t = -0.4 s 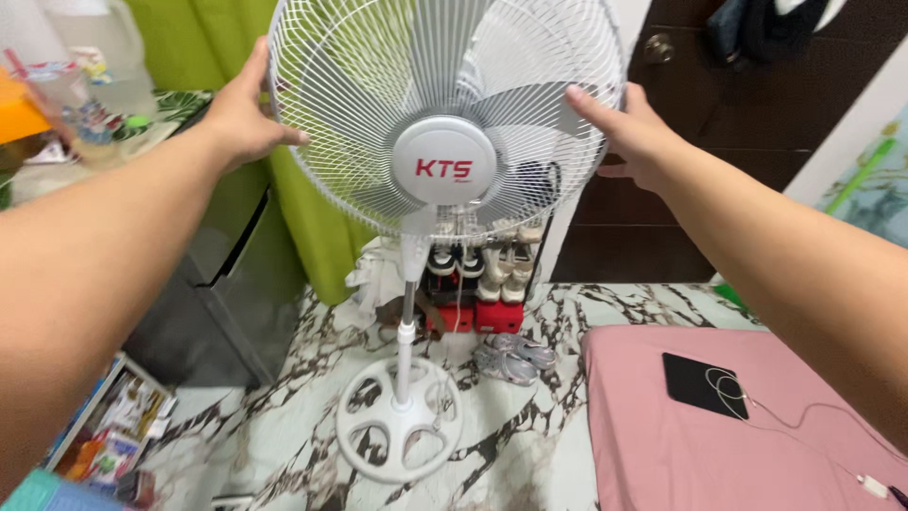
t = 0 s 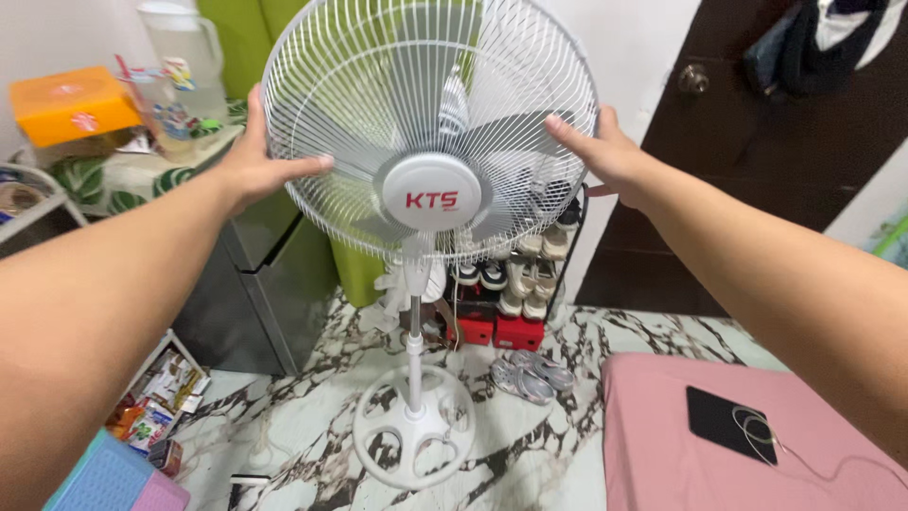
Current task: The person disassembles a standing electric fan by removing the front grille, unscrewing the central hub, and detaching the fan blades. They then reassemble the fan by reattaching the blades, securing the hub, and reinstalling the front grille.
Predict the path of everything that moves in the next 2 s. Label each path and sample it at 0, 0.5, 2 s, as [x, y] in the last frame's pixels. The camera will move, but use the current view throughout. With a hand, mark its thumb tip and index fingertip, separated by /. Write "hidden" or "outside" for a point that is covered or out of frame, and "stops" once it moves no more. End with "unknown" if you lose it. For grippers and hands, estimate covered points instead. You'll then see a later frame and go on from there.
white standing electric fan: [427, 213] [430, 214] [432, 251]
left hand: [325, 161]/[263, 76] [314, 155]/[253, 102] [304, 218]/[282, 291]
right hand: [545, 123]/[592, 108] [549, 115]/[587, 103] [873, 188]/[802, 318]

